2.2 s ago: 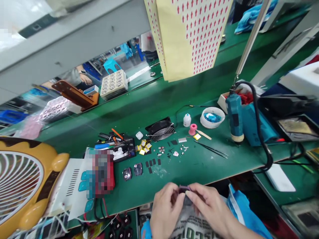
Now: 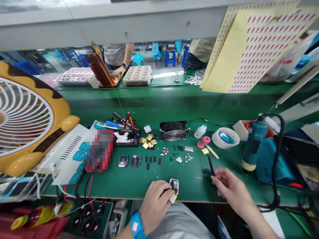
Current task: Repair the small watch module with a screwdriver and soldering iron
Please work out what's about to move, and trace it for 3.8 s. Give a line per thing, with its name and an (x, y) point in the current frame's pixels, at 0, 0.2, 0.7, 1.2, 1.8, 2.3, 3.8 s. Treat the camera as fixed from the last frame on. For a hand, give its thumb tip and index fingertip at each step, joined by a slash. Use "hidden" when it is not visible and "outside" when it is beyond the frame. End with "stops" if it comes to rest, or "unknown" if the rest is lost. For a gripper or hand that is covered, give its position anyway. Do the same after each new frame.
black tweezers: (213, 173) (210, 179) (191, 175) (190, 171) (201, 180) (196, 187) (201, 173)
left hand: (165, 193)/(175, 196) (168, 194)/(177, 196) (172, 194)/(177, 195) (171, 194)/(177, 195) (171, 194)/(177, 195) (170, 193)/(177, 195) (167, 185)/(173, 188)
right hand: (208, 174)/(212, 179) (195, 180)/(196, 184) (176, 180)/(177, 183) (176, 176)/(179, 181) (186, 182)/(184, 185) (181, 185)/(178, 187) (190, 169)/(190, 176)

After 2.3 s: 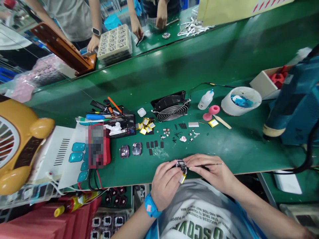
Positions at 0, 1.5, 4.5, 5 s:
small open watch module: (181, 167) (181, 166) (175, 165) (175, 164)
black tweezers: (203, 165) (208, 149) (208, 153) (208, 153)
left hand: (177, 174)/(184, 174) (171, 168)/(178, 170) (165, 164)/(168, 168) (168, 161)/(166, 169)
right hand: (186, 167)/(184, 170) (195, 150)/(195, 155) unknown

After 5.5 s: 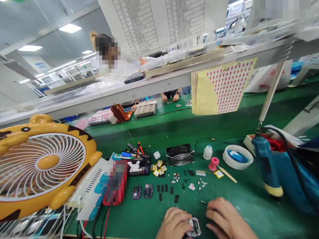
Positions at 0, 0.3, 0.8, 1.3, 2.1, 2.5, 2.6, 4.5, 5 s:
black tweezers: (221, 209) (218, 207) (246, 221) (227, 228) (228, 231) (224, 225) (225, 224) (207, 200) (234, 217)
left hand: (193, 231)/(190, 230) (194, 235)/(194, 235) (193, 229)/outside (193, 230)/(197, 235) stops

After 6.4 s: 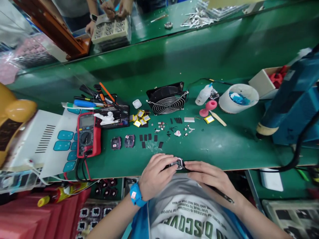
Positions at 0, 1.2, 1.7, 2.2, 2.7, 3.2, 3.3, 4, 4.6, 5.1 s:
black tweezers: (212, 187) (212, 193) (211, 193) (211, 190) (209, 184) (209, 183) (209, 183) (210, 186) (209, 184) (207, 169)
right hand: (195, 182)/(183, 180) (191, 179)/(182, 180) (193, 181)/(180, 178) (194, 178)/(181, 177) (190, 176)/(180, 175) (190, 175)/(180, 174) (190, 176)/(181, 174) (191, 176)/(182, 173) (190, 176)/(180, 171) (188, 168)/(185, 171)

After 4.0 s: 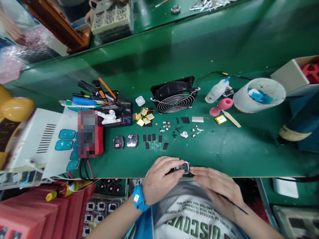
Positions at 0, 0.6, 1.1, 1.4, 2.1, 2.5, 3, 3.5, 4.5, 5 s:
black tweezers: (222, 197) (221, 195) (218, 177) (215, 167) (212, 162) (212, 162) (213, 165) (214, 163) (215, 171) (214, 167)
left hand: (182, 172)/(185, 173) (182, 172)/(186, 172) (182, 173)/(184, 172) (184, 173)/(183, 169) stops
right hand: (198, 181)/(190, 180) (198, 182)/(188, 178) (196, 174)/(193, 178) (193, 166)/(191, 170) (188, 162)/(190, 166) (187, 163)/(192, 166) (190, 163)/(192, 167) (192, 162)/(192, 165) (192, 165)/(190, 171) (190, 163)/(192, 171)

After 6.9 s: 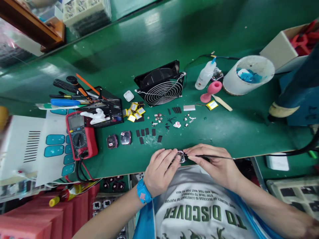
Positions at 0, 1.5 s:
small open watch module: (180, 157) (173, 157)
black tweezers: (208, 156) (199, 171)
left hand: (177, 164)/(180, 158) (164, 157)/(170, 161)
right hand: (188, 155)/(185, 161) (178, 175)/(174, 175)

